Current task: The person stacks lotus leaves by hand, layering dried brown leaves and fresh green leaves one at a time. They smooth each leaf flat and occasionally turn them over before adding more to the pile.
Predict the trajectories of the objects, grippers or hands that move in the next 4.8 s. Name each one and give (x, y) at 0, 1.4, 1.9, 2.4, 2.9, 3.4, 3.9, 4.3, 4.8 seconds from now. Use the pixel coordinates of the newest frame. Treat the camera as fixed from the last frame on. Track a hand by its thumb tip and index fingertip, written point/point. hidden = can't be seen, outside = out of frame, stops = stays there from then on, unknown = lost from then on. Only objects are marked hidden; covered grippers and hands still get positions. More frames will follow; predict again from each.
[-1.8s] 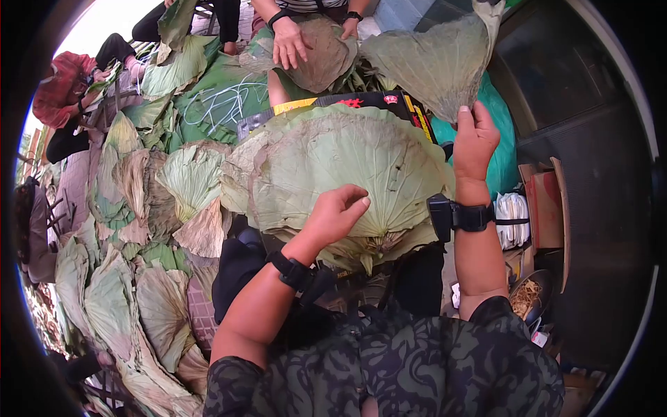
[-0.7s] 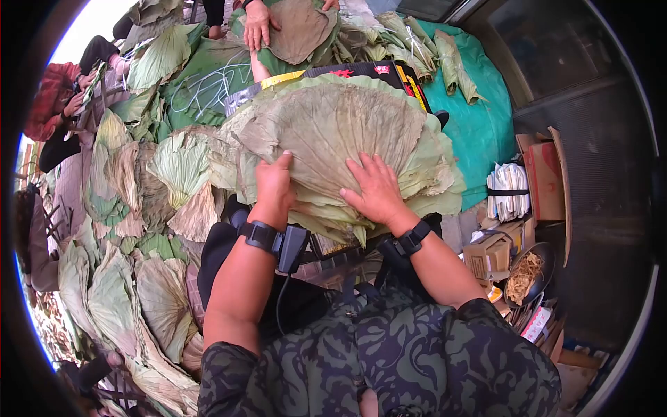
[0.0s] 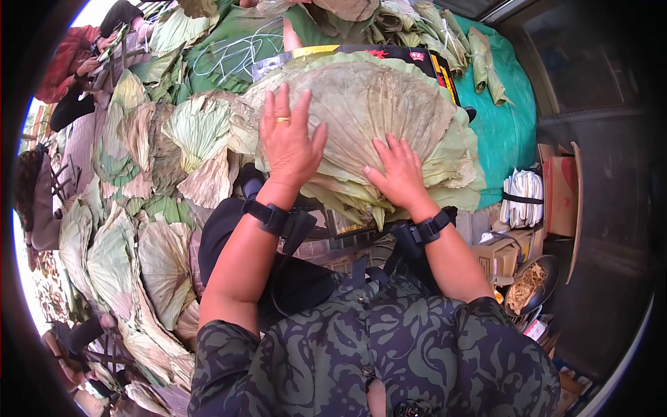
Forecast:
large grey-brown dried lotus leaf: (360, 117) (297, 58) stops
rounded pinkish-brown dried lotus leaf: (344, 6) (344, 6) (344, 6) (344, 6) (373, 28) (346, 110) (372, 116) (369, 115) (383, 107)
left hand: (321, 123)/(304, 89) (340, 164)/(338, 136) (347, 169)/(343, 140) (355, 161)/(350, 133) (358, 148)/(354, 125) (341, 133)/(345, 124) (337, 127)/(345, 117) (321, 104)/(342, 96) (327, 122)/(312, 112)

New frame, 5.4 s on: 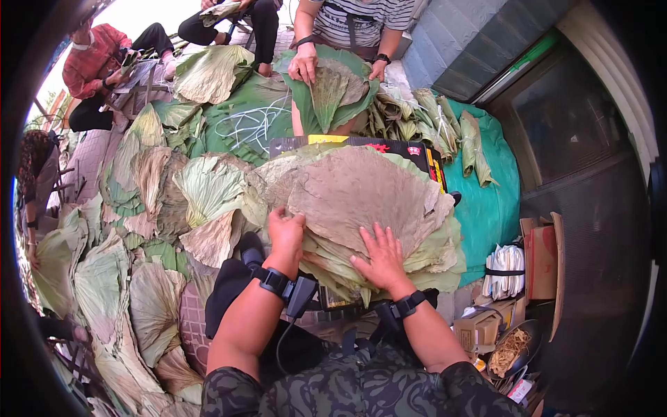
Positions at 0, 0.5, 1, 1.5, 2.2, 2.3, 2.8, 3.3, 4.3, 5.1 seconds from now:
rounded pinkish-brown dried lotus leaf: (365, 196) (341, 187) stops
small green-brown wedge-shaped lotus leaf: (331, 92) (331, 92) (331, 92) (384, 163) (397, 217) (394, 213) (394, 213) (394, 213) (394, 213) hidden
left hand: (304, 217)/(288, 209) (339, 248)/(339, 222) (336, 234)/(329, 211) (347, 245)/(343, 223) (359, 232)/(356, 208) (366, 246)/(369, 223) (364, 257)/(367, 233) (362, 257)/(365, 235) (360, 258)/(363, 234) (360, 262)/(356, 243)
right hand: (352, 260)/(362, 229) (343, 280)/(355, 238) (357, 266)/(368, 235) (350, 205)/(371, 192) (403, 244)/(400, 243) (412, 247)/(421, 236) (186, 373)/(121, 360) (375, 242)/(388, 221) (382, 230)/(403, 200) (343, 175)/(338, 149)

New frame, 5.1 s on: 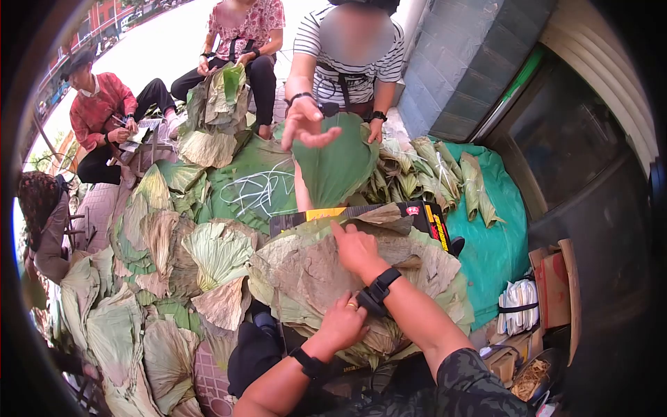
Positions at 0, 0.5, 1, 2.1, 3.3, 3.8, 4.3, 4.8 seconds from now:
small brown dried lotus leaf: (381, 221) (386, 226) (361, 273) (362, 291) (344, 269) stops
left hand: (364, 330)/(360, 311) (366, 325)/(367, 303) (327, 268)/(365, 264) (341, 294)/(318, 275) (370, 326)/(369, 302) (372, 326)/(366, 303) (371, 326)/(366, 300) (362, 321)/(358, 296)
right hand: (343, 247)/(337, 222) (355, 226)/(355, 223) (392, 299)/(392, 289) (388, 311)/(397, 287) (250, 377)/(207, 354) (370, 310)/(371, 289) (371, 275)/(384, 242) (336, 267)/(345, 227)

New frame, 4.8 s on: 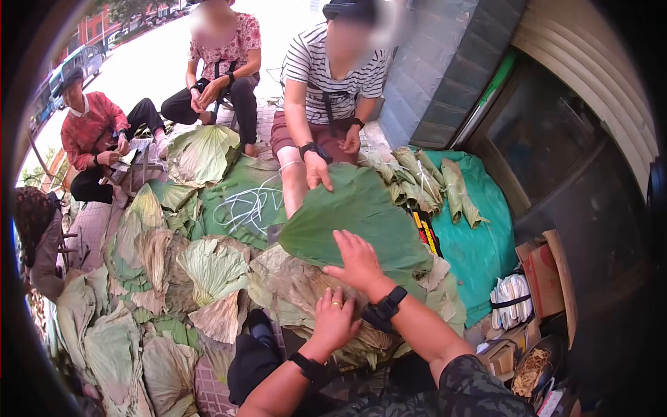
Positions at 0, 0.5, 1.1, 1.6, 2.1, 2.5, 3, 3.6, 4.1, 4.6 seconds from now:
large fresh green lotus leaf: (356, 217) (361, 214) (447, 170) (360, 276) (361, 277) (355, 269) stops
left hand: (358, 321)/(353, 297) (356, 320)/(351, 296) (356, 317)/(350, 298) (305, 282)/(314, 280) (330, 313)/(321, 306) (324, 312)/(316, 300) (352, 321)/(344, 297) (343, 319)/(335, 294) (368, 328)/(361, 302) (368, 322)/(362, 304)
right hand: (330, 271)/(336, 233) (303, 233)/(294, 230) (487, 216)/(492, 198) (390, 339)/(382, 325) (421, 344)/(408, 325) (361, 328)/(363, 298) unknown

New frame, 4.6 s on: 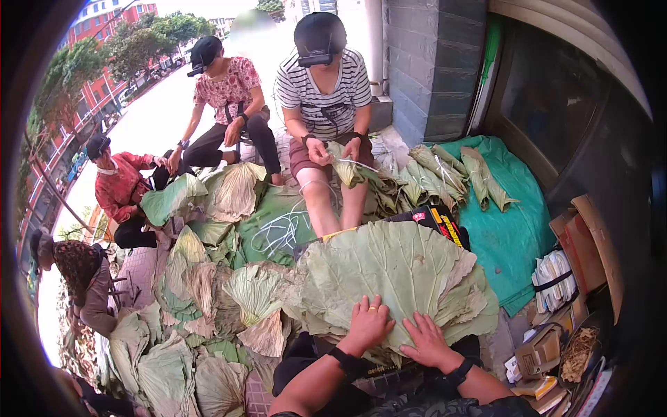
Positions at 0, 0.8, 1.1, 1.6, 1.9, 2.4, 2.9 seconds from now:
left hand: (390, 322)/(383, 306) (388, 337)/(391, 314) stops

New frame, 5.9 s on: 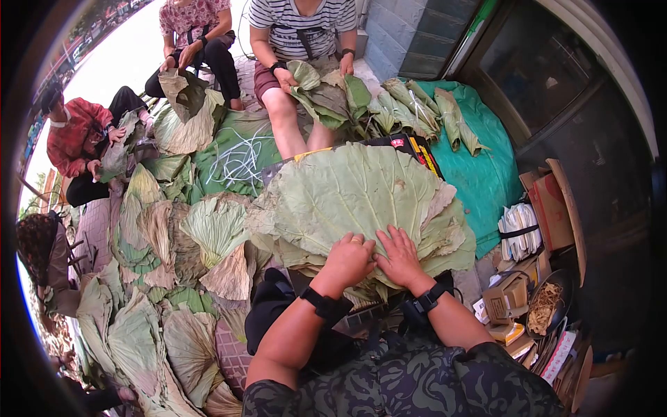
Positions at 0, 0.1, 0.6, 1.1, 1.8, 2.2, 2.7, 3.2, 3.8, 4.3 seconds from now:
dark brown creased dried lotus leaf: (329, 96) (329, 96) (329, 96) (329, 96) (329, 96) (329, 96) (329, 96) (335, 116) (368, 196) (374, 197)
left hand: (372, 264)/(371, 242) (371, 265)/(371, 242) (372, 264)/(372, 243) (372, 264)/(372, 242) (371, 265)/(371, 241) (371, 265)/(370, 240) (369, 265)/(369, 241) (369, 261)/(368, 238) (354, 210)/(375, 212) (341, 208)/(344, 201)

